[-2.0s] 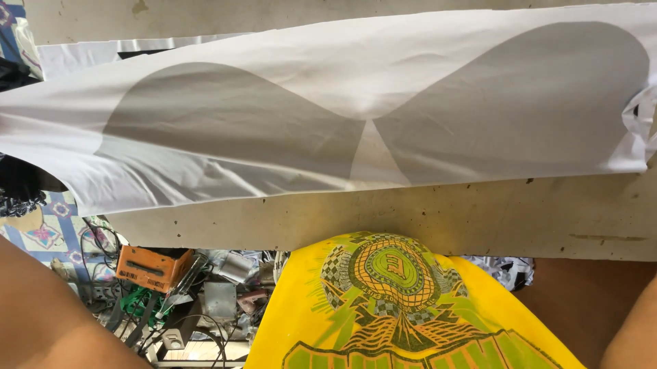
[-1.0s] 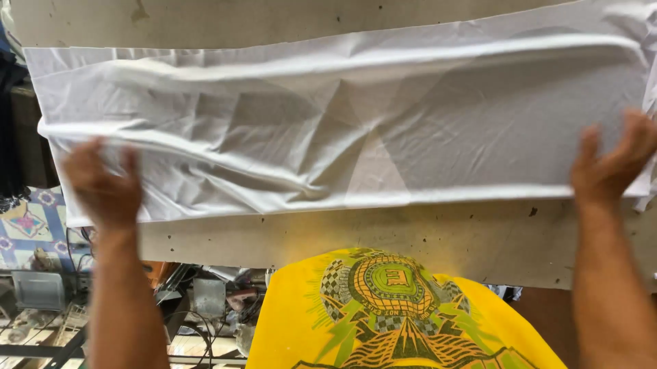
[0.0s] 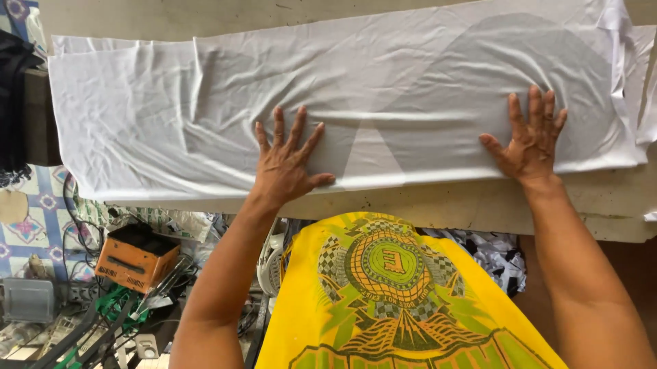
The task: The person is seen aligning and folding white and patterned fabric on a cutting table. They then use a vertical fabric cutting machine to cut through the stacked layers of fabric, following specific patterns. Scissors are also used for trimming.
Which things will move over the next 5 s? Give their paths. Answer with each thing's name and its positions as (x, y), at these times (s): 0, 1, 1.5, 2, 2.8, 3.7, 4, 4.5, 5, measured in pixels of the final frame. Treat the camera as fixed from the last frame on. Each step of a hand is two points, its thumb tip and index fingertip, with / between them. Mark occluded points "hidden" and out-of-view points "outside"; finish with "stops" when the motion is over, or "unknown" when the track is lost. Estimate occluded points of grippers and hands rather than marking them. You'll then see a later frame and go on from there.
white fabric with black printed panels: (344, 108) (358, 135) (346, 102) (348, 99) (354, 112) (384, 116) (366, 103) (369, 113) (324, 118)
large metal scissors: hidden outside hidden hidden hidden outside (656, 240) (576, 364) (362, 251)
left hand: (333, 181)/(321, 126) (244, 151)/(225, 131) (286, 163)/(262, 125) (334, 148)/(336, 113) (391, 157)/(365, 99) (394, 156)/(370, 97) (396, 147)/(368, 89) (357, 158)/(353, 112) (345, 191)/(345, 174)
right hand: (483, 140)/(515, 97) (630, 93)/(632, 87) unknown

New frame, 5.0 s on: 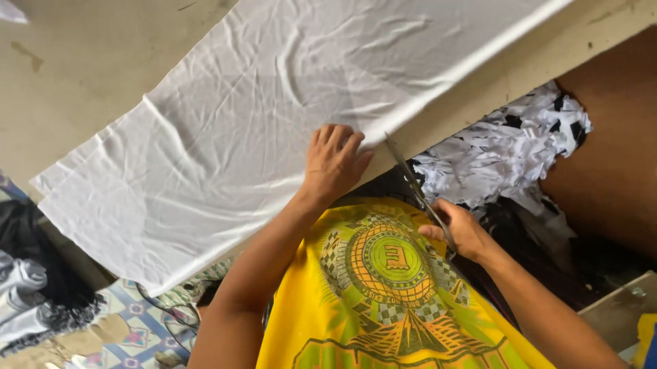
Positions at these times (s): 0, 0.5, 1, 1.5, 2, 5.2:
white fabric with black printed panels: (308, 97) (309, 94) (308, 89) (302, 89) (296, 85) hidden
large metal scissors: (421, 197) (407, 165) (410, 160) (394, 136) (367, 102) hidden
left hand: (372, 153)/(362, 137) (359, 149)/(361, 145) (349, 137)/(352, 135) (355, 152)/(362, 147) (358, 151)/(357, 143) unknown
right hand: (419, 235)/(428, 221) (402, 206)/(414, 202) (407, 194)/(414, 193) (389, 175)/(410, 172) (362, 137)/(381, 142) unknown

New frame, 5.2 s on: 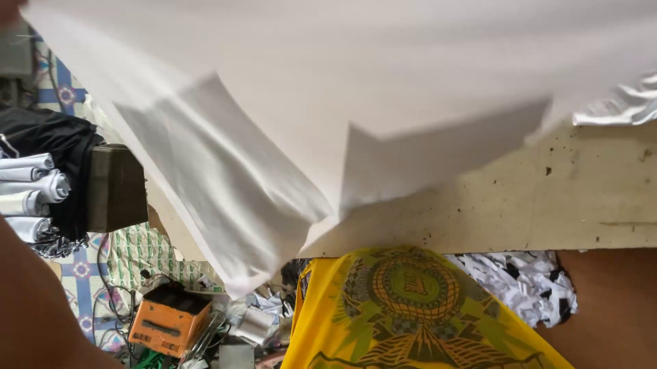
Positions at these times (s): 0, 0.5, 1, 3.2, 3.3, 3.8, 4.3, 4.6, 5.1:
white fabric with black printed panels: hidden hidden (411, 128) (414, 166) (417, 157) (410, 155) (410, 155) (411, 153) (415, 148)

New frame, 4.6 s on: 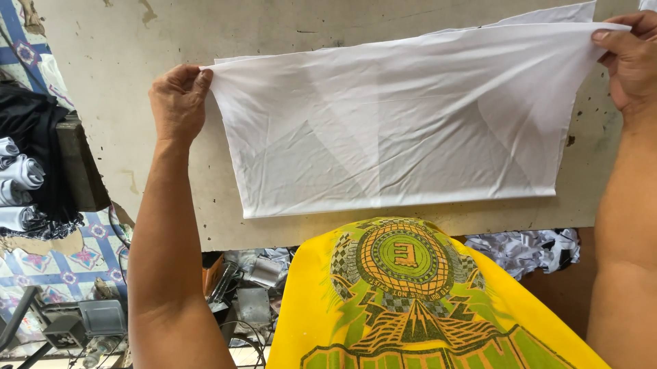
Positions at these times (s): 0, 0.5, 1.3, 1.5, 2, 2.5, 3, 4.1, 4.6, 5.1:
white fabric with black printed panels: (398, 123) (402, 118) (406, 115) (406, 116) (401, 119) (396, 120) (398, 121) (409, 88) (394, 44) (351, 93)
left hand: (209, 69)/(209, 76) (217, 69)/(215, 71) (282, 101)/(265, 71) (301, 117)/(289, 84) (280, 178)/(269, 169) (257, 197)/(258, 199) (248, 198)/(249, 191) (297, 98)/(293, 71) (262, 113)/(237, 82) (192, 113)/(184, 104)
right hand: (597, 33)/(610, 22) (610, 35)/(622, 25) (537, 95)/(545, 86) (488, 162)/(518, 128) (526, 191)/(531, 183) (540, 187)/(540, 185) (555, 185)/(557, 182) (553, 60)/(562, 47) unknown

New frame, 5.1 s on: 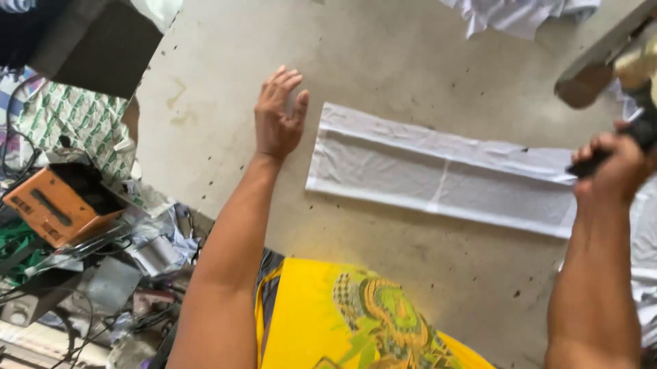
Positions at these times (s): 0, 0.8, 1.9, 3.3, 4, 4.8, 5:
white fabric with black printed panels: (441, 172) (438, 171) (439, 166) (376, 147) (371, 116) (370, 125) (367, 123)
cream electric fabric cutting machine: (631, 82) (466, 306) (488, 278) (518, 178) (492, 248) (403, 255) (402, 247)
left hand: (301, 90)/(297, 77) (404, 206)/(413, 199) (407, 204)/(408, 205) (409, 203)/(408, 204) (384, 117)/(382, 86) (322, 183)/(319, 180) (322, 181)/(316, 181)
right hand: (604, 125)/(605, 137) (432, 343)/(458, 325) (441, 303)/(450, 306) (467, 222)/(479, 216) (454, 294)/(468, 288) (370, 298)/(391, 268) (367, 291)/(383, 275)

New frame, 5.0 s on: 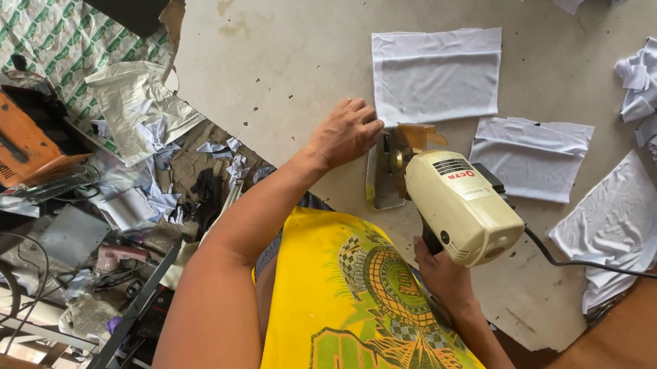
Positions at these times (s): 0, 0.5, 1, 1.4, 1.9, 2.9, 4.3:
white fabric with black printed panels: (436, 76) (437, 75) (437, 72) (435, 64) (431, 55) (432, 87) hidden
small folded white fabric piece: (532, 157) (532, 157) (532, 157) (532, 157) (532, 157) (532, 157) (536, 210)
cream electric fabric cutting machine: (454, 201) (450, 180) (448, 150) (445, 115) (428, 62) outside (531, 37)
left hand: (380, 130)/(373, 130) (380, 131)/(372, 133) (379, 128)/(374, 133) (378, 127)/(375, 129) (376, 127)/(375, 128) (200, 214)/(199, 212) (512, 200)/(539, 201)
right hand: (415, 241)/(428, 227) (412, 227)/(412, 242) (413, 202)/(411, 222) (418, 179)/(413, 199) (407, 145)/(403, 170) (411, 119)/(416, 120) (493, 260)/(491, 259)

